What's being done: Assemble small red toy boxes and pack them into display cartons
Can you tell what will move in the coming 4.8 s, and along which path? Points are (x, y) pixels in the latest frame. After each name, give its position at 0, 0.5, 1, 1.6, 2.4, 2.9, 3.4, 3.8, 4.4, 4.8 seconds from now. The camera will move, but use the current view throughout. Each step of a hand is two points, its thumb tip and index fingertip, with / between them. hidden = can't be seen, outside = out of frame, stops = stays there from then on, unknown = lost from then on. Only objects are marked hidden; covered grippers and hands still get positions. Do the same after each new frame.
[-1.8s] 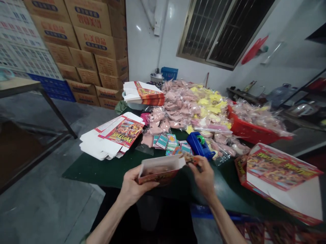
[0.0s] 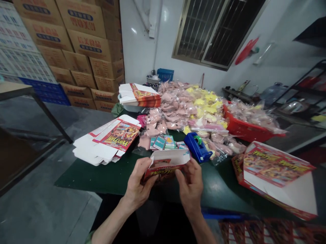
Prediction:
small red toy box: (166, 168) (160, 167) (161, 167) (158, 172) (158, 171) (162, 166) (161, 165) (161, 165) (162, 169) (162, 170)
left hand: (153, 176)/(151, 161) (145, 160)/(145, 160) (144, 159)/(147, 160) (148, 167)/(155, 166) (156, 173)/(151, 157) (156, 170)/(153, 161) (156, 168)/(154, 158) (155, 167)/(153, 159) (159, 174)/(156, 166) (158, 175)/(167, 168)
right hand: (180, 170)/(189, 157) (178, 166)/(177, 160) (174, 176)/(174, 164) (176, 174)/(170, 165) (170, 176)/(172, 164) (216, 145)/(211, 150) (209, 141)/(208, 142) (210, 152)/(209, 152) (174, 178)/(172, 189) (167, 172)/(168, 187)

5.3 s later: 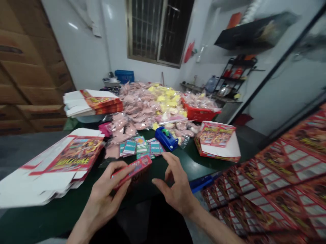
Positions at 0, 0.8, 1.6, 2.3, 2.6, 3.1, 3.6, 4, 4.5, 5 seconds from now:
small red toy box: (133, 171) (234, 133) (214, 140) stops
small red toy box: (73, 154) (73, 154) (73, 154) (69, 158) (75, 158) (139, 178) (129, 164) (119, 167) (115, 170) (118, 167)
left hand: (131, 178)/(139, 166) (205, 161)/(211, 152) (146, 156)/(151, 148) (79, 173)/(56, 162) (84, 170)/(48, 155) (141, 182)/(141, 177) (124, 175)/(121, 171) (115, 178)/(110, 173) (106, 170)/(97, 157) (105, 160)/(103, 154)
right hand: (156, 177)/(160, 156) (243, 134)/(240, 129) (194, 135)/(194, 126) (74, 140)/(80, 135) (87, 139)/(94, 140) (131, 161)/(134, 164) (140, 161)/(146, 150) (130, 164)/(136, 143) (135, 164)/(129, 158) (139, 156)/(135, 143)

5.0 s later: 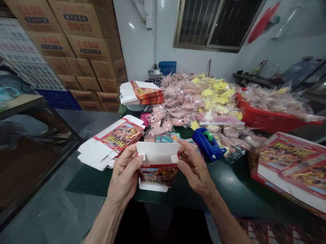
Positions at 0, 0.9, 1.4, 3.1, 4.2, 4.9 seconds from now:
small red toy box: (157, 169) (170, 175) (170, 175) (159, 172) (158, 177) (156, 188)
left hand: (145, 156)/(144, 148) (146, 165)/(153, 163) (143, 174)/(154, 168) (154, 169)/(145, 156) (155, 172)/(143, 158) (154, 178)/(157, 167)
right hand: (178, 162)/(177, 144) (176, 161)/(172, 157) (178, 168)/(172, 165) (221, 137)/(220, 139) (187, 180)/(204, 152) (164, 174)/(179, 153)

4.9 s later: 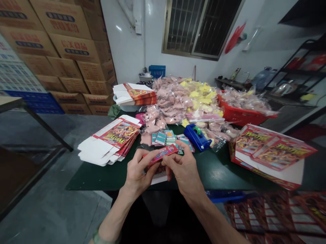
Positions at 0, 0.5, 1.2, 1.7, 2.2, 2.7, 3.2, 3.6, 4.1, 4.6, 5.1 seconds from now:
small red toy box: (162, 159) (158, 157) (159, 160) (151, 163) (144, 166) (162, 170) (162, 172) (144, 181) (130, 177) (122, 179) (115, 181)
bagged pink toy: hidden hidden hidden (176, 111) (181, 105) (184, 141) (169, 155) hidden hidden hidden hidden
left hand: (156, 162)/(158, 151) (152, 159)/(156, 143) (159, 174)/(156, 159) unknown
right hand: (165, 156)/(175, 141) (160, 168)/(173, 152) (163, 171)/(149, 158) (173, 116)/(171, 112) (193, 104)/(192, 109) (200, 133)/(200, 137) (180, 150)/(177, 144) (173, 166)/(169, 154) (182, 149)/(184, 146) (184, 148)/(185, 150) (187, 135)/(184, 133)

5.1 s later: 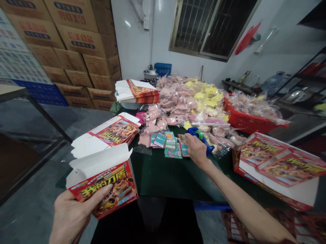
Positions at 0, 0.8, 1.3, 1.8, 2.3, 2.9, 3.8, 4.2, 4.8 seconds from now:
small red toy box: (105, 186) (103, 185) (106, 184) (146, 182) (148, 174) (149, 172) (144, 175) (145, 177) (155, 174)
bunch of printed cards: (184, 142) (167, 137) (166, 132) (167, 145) hidden hidden hidden hidden hidden
left hand: (109, 186)/(101, 184) (107, 185)/(100, 186) (108, 184)/(102, 182) (151, 180)/(149, 170) (152, 183)/(150, 173) (153, 179)/(145, 167) (120, 181)/(126, 179) (128, 172)/(122, 165) (143, 175)/(144, 171)
right hand: (188, 140)/(185, 137) (158, 148)/(159, 145) (167, 136)/(166, 139) (185, 142)/(181, 135) (164, 187)/(156, 188) (165, 186)/(157, 172) (159, 184)/(157, 170) (164, 178)/(170, 157) (171, 180)/(171, 171)

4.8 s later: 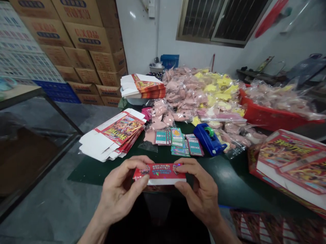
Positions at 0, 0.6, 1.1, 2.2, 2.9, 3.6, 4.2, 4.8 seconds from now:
small red toy box: (160, 176) (158, 180) (159, 182) (159, 176) (162, 163) (162, 164) (164, 164) (165, 171)
left hand: (147, 176)/(148, 172) (145, 182)/(146, 180) (147, 185)/(154, 181) (156, 182)/(156, 175) (161, 166)/(154, 155) (161, 166)/(155, 157) (163, 168)/(155, 159) (163, 175)/(161, 167)
right hand: (178, 183)/(179, 173) (180, 183)/(177, 181) (172, 194)/(174, 182) (181, 182)/(182, 172) (220, 137)/(219, 140) (220, 146)/(217, 146) (179, 178)/(175, 183) (167, 170)/(170, 190)

